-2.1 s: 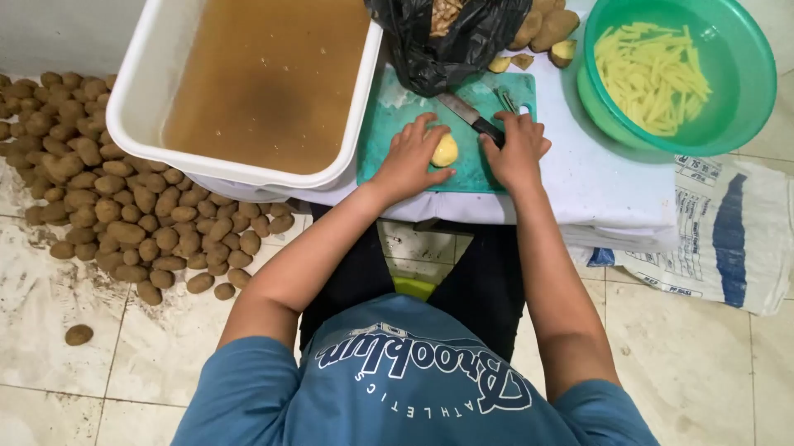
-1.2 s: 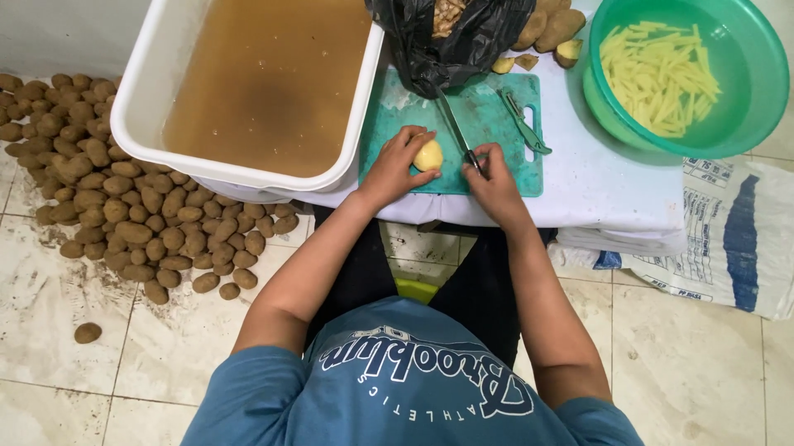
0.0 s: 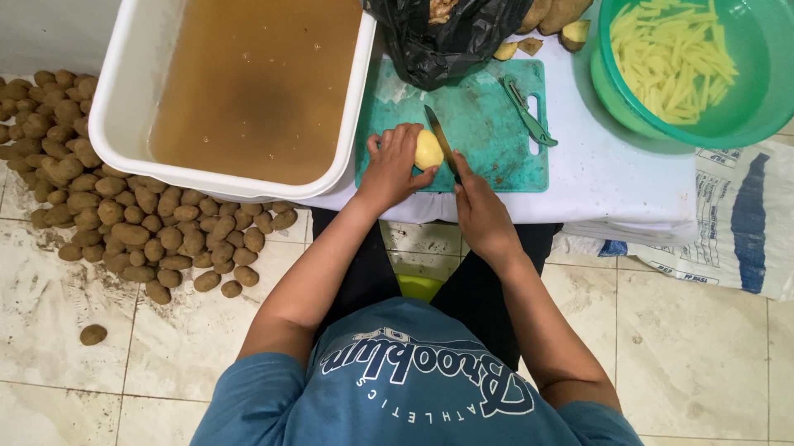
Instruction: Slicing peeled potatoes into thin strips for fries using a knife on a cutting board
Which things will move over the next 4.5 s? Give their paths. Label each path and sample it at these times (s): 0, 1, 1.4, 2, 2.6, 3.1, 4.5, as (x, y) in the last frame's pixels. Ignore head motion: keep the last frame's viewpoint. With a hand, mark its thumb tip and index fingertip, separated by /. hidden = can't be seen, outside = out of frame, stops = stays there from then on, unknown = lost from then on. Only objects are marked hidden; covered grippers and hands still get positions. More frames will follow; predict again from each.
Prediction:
black-handled kitchen knife: (444, 146) (437, 154) (451, 166) (450, 152) (448, 154) (455, 148) (444, 146)
left hand: (435, 171)/(420, 126) (433, 177)/(418, 130) (434, 174)/(418, 130) (430, 151)/(421, 128) (434, 150)/(418, 138) (434, 148)/(418, 141) (437, 147)/(419, 147)
right hand: (459, 188)/(457, 152) (451, 196)/(449, 160) (467, 212)/(465, 178) (463, 200)/(463, 161) (457, 201)/(459, 161) (461, 197)/(466, 156) (453, 192)/(453, 154)

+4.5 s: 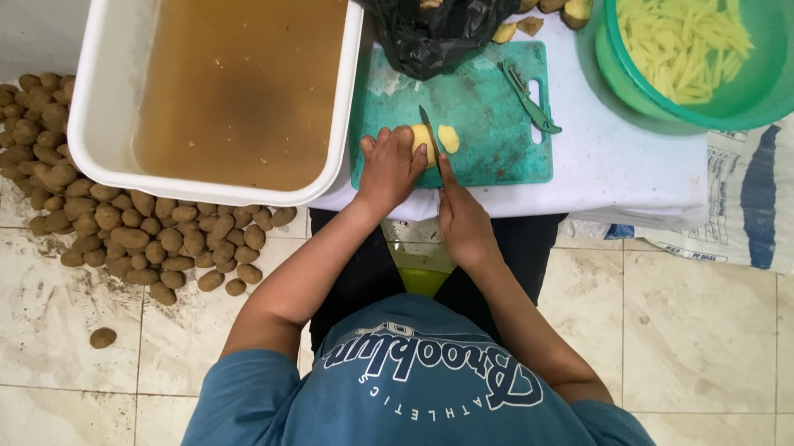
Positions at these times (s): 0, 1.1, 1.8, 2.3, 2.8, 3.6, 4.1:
black-handled kitchen knife: (434, 147) (430, 162) (452, 168) (460, 158) (431, 156) stops
left hand: (428, 147)/(411, 146) (423, 147)/(408, 147) (417, 148)/(409, 121) (417, 150)/(409, 123) (419, 149)/(408, 131) stops
right hand: (446, 195)/(444, 154) (436, 190)/(440, 196) (461, 186)/(462, 176) (462, 180)/(471, 146) (440, 195)/(441, 152) (440, 205)/(436, 163) (438, 199)/(434, 160)

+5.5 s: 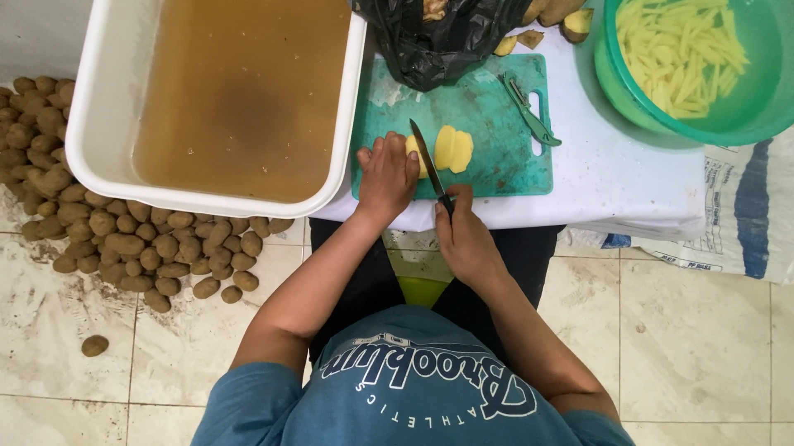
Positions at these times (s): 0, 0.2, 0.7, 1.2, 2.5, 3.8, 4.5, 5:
peeled yellow potato: (414, 154) (413, 154) (413, 151) (412, 151) (409, 150) (401, 157) (410, 158) (410, 172)
left hand: (416, 155)/(407, 148) (417, 154)/(406, 149) (417, 152)/(405, 151) (415, 153)/(405, 152) (414, 152)/(402, 148) (405, 153)/(397, 153) (412, 149)/(401, 146) (409, 182)/(412, 141)
right hand: (446, 206)/(448, 195) (444, 206)/(445, 197) (435, 208)/(437, 202) (434, 206)/(437, 195) (430, 200)/(432, 199) (449, 203)/(453, 196) (435, 206)/(437, 214) (443, 206)/(442, 215)

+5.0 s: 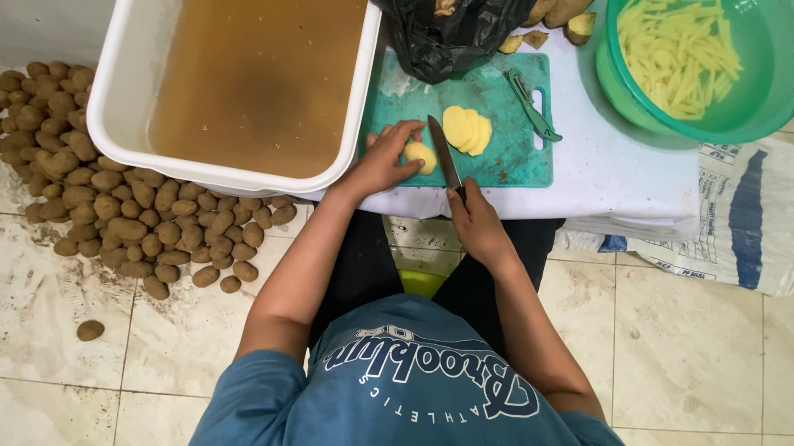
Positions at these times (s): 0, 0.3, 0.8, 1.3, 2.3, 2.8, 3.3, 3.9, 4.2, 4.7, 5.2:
black-handled kitchen knife: (448, 162) (464, 164) (455, 181) (446, 174) (445, 165) (446, 167) (441, 170) (434, 167) (442, 170) (466, 155) (453, 166)
peeled yellow potato: (421, 157) (420, 162) (413, 143) (426, 152) (427, 150) (430, 151) (428, 151) (425, 146) (421, 149) stops
left hand: (419, 168)/(423, 127) (420, 181)/(424, 153) (420, 153)/(406, 128) (428, 156)/(417, 149) (429, 149)/(423, 156) (431, 153)/(423, 159) (429, 153)/(421, 158) (422, 149)/(413, 132) (418, 151)/(412, 131) stops
right hand: (454, 189)/(451, 199) (468, 197)/(466, 196) (462, 210)/(459, 208) (449, 206)/(450, 203) (456, 199)/(453, 199) (453, 200)/(451, 204) (447, 201)/(453, 187) (440, 198)/(444, 188) (450, 193)/(447, 208) (473, 176)/(464, 195) (463, 186)/(459, 207)

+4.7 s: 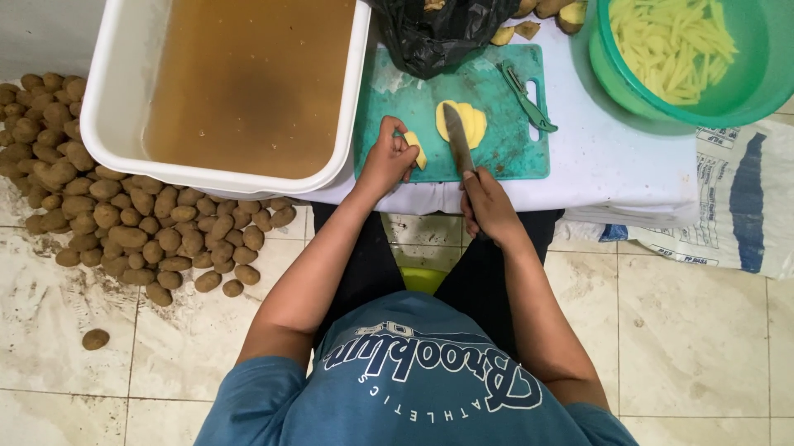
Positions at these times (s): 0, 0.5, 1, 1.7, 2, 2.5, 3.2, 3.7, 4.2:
black-handled kitchen knife: (460, 150) (448, 162) (440, 158) (432, 160) (431, 160) (433, 156) (432, 157) (433, 161) (437, 164)
left hand: (411, 151)/(405, 131) (412, 152)/(405, 132) (417, 147)/(409, 130) (413, 140)/(405, 128) (413, 143)/(410, 142) (415, 138)/(411, 141) (418, 138)/(414, 145) (415, 119)/(410, 108) (514, 54)/outside
right hand: (469, 171)/(460, 190) (459, 181)/(455, 202) (450, 186)/(448, 205) (442, 190)/(445, 204) (441, 192)/(443, 203) (443, 186)/(446, 201) (440, 192)/(447, 197) (440, 192)/(444, 203) (440, 196)/(449, 198)

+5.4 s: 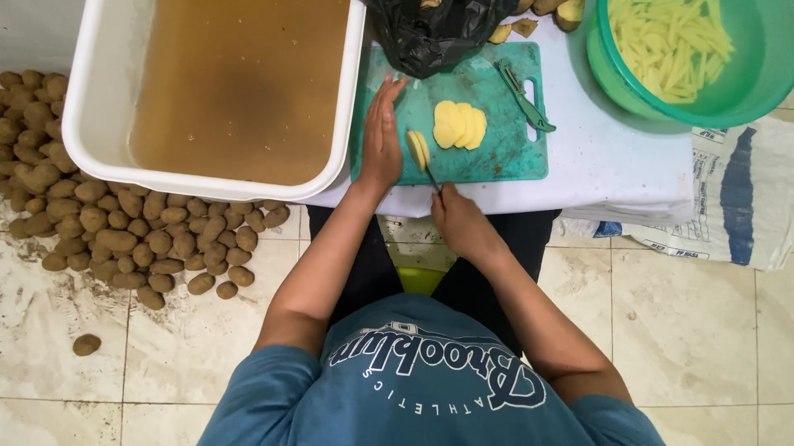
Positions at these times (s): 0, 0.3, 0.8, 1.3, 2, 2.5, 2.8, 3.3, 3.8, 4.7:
black-handled kitchen knife: (429, 172) (430, 177) (449, 160) (450, 172) (460, 155) (446, 156) (445, 156) (443, 156) (450, 156) (442, 157)
pile of potato slices: (459, 125) (459, 125) (459, 125) (459, 125) (481, 118) stops
left hand: (387, 109)/(405, 82) (411, 130)/(405, 109) (406, 154)/(397, 135) (420, 159)/(402, 119) (422, 167)/(410, 129) (430, 168)/(416, 128) (431, 166)/(417, 128) (430, 165)/(417, 128) (431, 167)/(415, 129) (428, 167)/(411, 133)
right hand: (435, 200)/(442, 204) (438, 199)/(441, 208) (460, 184)/(457, 204) (464, 197)/(464, 202) (473, 188)/(472, 181) (459, 188)/(460, 171) (454, 189)/(459, 187) (454, 193)/(458, 189) (459, 180)/(459, 200) (454, 187)/(458, 193)

